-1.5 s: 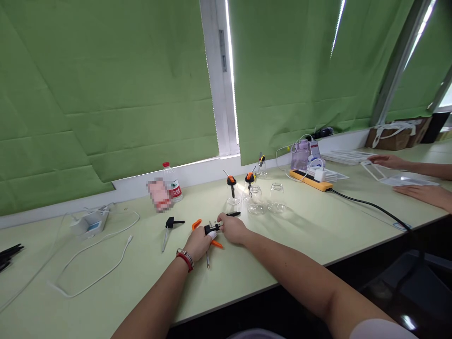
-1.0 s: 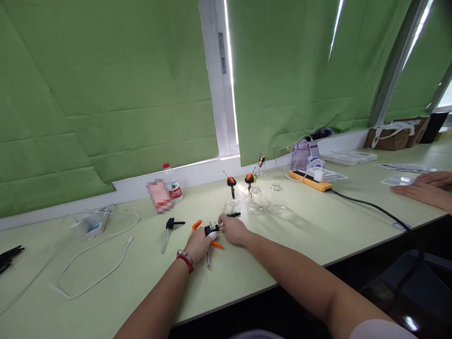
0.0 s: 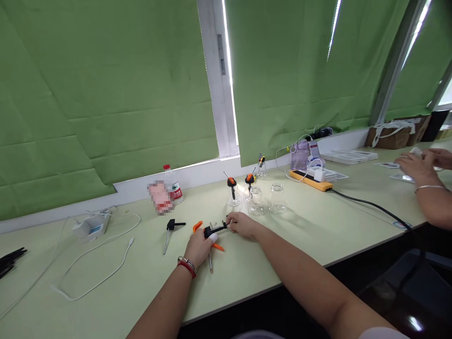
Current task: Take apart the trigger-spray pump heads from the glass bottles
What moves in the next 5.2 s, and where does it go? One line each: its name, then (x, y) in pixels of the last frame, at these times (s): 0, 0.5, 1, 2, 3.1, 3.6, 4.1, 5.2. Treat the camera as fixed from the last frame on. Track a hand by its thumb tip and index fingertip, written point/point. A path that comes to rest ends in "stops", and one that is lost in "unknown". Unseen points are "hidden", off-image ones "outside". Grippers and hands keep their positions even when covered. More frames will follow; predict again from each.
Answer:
black dip tube: (226, 224) (232, 216) (235, 216) (237, 215) (232, 223) (235, 219) stops
right hand: (229, 226)/(227, 226) (235, 218)/(237, 219) (237, 209)/(241, 213) (241, 205)/(244, 211) (232, 227)/(235, 224) (236, 222)/(236, 220) (234, 223)/(231, 216) (231, 219)/(227, 210)

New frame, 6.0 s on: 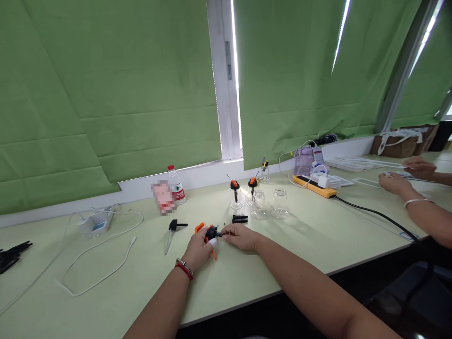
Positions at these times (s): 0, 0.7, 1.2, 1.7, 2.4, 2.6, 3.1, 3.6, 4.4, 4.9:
black pump head with metal spout: (212, 233) (225, 258) (226, 265) (227, 264) (222, 247) (220, 244) (230, 224) (228, 226) (231, 223) (232, 224)
orange trigger lever: (213, 252) (211, 276) (209, 280) (209, 279) (211, 267) (212, 263) (187, 236) (194, 236) (201, 226) (201, 226)
left hand: (215, 240)/(216, 236) (224, 272)/(229, 265) (221, 281)/(231, 268) (221, 281)/(231, 268) (221, 260)/(224, 254) (220, 254)/(221, 248) (189, 228)/(189, 226) (190, 232)/(191, 227) (201, 228)/(202, 237) (203, 229)/(203, 236)
right hand: (224, 238)/(225, 243) (220, 240)/(226, 245) (223, 227)/(226, 229) (220, 229)/(221, 231) (219, 226)/(220, 237) (217, 234)/(219, 240) (229, 214)/(231, 220) (227, 216)/(230, 223) (230, 215)/(232, 220) (231, 214)/(233, 221)

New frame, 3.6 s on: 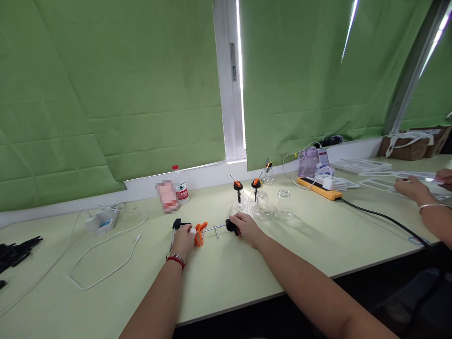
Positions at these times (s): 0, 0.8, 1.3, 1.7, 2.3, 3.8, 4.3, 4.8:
black pump head with metal spout: (232, 226) (234, 223) (235, 224) (236, 223) (235, 223) (246, 211) (247, 210) (238, 214)
orange trigger lever: (197, 235) (204, 225) (205, 225) (199, 227) (203, 225) (199, 232) stops
left hand: (193, 231)/(194, 226) (204, 227)/(205, 236) (207, 228)/(206, 236) (210, 231)/(207, 237) (206, 225)/(205, 240) (223, 234)/(229, 237) (228, 227)/(232, 228) (240, 222)/(235, 210)
right hand: (230, 216)/(233, 223) (233, 215)/(235, 220) (234, 215)/(236, 221) (235, 214)/(237, 221) (234, 217)/(236, 221) (247, 205)/(249, 210) (248, 203)/(250, 209) (240, 211)/(240, 208)

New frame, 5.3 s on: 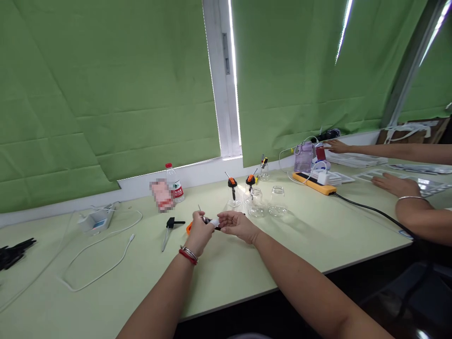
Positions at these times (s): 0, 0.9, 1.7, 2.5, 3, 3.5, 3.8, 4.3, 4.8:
black pump head with metal spout: (208, 222) (154, 239) (152, 237) (151, 236) (152, 236) (155, 239) (152, 240) (145, 242) (145, 242)
black pump head with orange trigger: (232, 183) (232, 183) (231, 183) (231, 182) (231, 184) (231, 174) (219, 210) (188, 227) (189, 228)
clear glass bottle: (234, 202) (234, 202) (233, 202) (233, 202) (235, 203) (225, 194) (220, 239) (191, 263) (190, 256)
left hand: (216, 219)/(205, 213) (159, 235)/(157, 230) (156, 232)/(153, 228) (157, 231)/(154, 227) (158, 234)/(156, 230) (158, 238)/(158, 231) (172, 229)/(170, 219) (199, 233)/(200, 222) (196, 225)/(196, 225)
right hand: (223, 231)/(218, 217) (223, 230)/(222, 225) (234, 190)/(229, 179) (231, 185)/(231, 179) (231, 188)/(228, 179) (227, 179)/(228, 168) (216, 219)/(213, 204) (198, 241)/(193, 216) (215, 212)/(222, 220)

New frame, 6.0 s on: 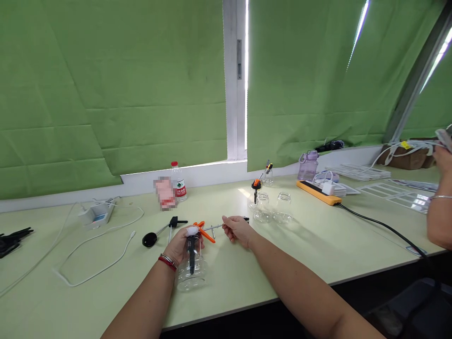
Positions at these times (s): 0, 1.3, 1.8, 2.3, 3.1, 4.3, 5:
clear glass bottle: (191, 267) (191, 268) (191, 267) (192, 264) (212, 232) (215, 230) (217, 229)
left hand: (199, 229)/(201, 232) (197, 229)/(199, 232) (196, 227)/(198, 230) (195, 226)/(196, 228) (191, 218)/(193, 223) (193, 219)/(195, 229) (192, 218)/(195, 229)
right hand: (222, 218)/(225, 227) (224, 226)/(225, 223) (230, 234)/(228, 234) (229, 223)/(231, 223) (220, 221)/(217, 219) (221, 227)/(217, 213) (223, 218)/(217, 212)

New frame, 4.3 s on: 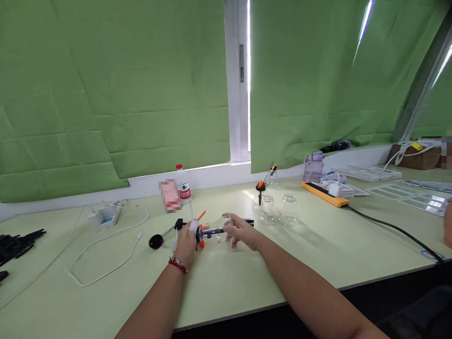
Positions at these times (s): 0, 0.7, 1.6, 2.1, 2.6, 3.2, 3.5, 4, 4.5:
black pump head with orange trigger: (197, 233) (198, 233) (197, 236) (192, 233) (195, 233) (198, 234) (207, 240) (212, 236) (213, 240)
clear glass bottle: (220, 232) (223, 231) (224, 239) (251, 226) (288, 228) (291, 220) stops
left hand: (198, 220)/(201, 231) (197, 220)/(200, 231) (201, 221)/(201, 235) (194, 218)/(194, 231) (196, 220)/(197, 233) (200, 222)/(200, 235) (208, 226)/(213, 238) (224, 244)/(219, 238) (222, 246)/(215, 248)
right hand: (226, 228)/(222, 215) (228, 220)/(222, 214) (228, 245)/(216, 242) (263, 238)/(261, 227) (282, 241)/(293, 219) (267, 232)/(272, 210) (229, 244)/(218, 238) (229, 234)/(231, 242) (234, 239)/(230, 236)

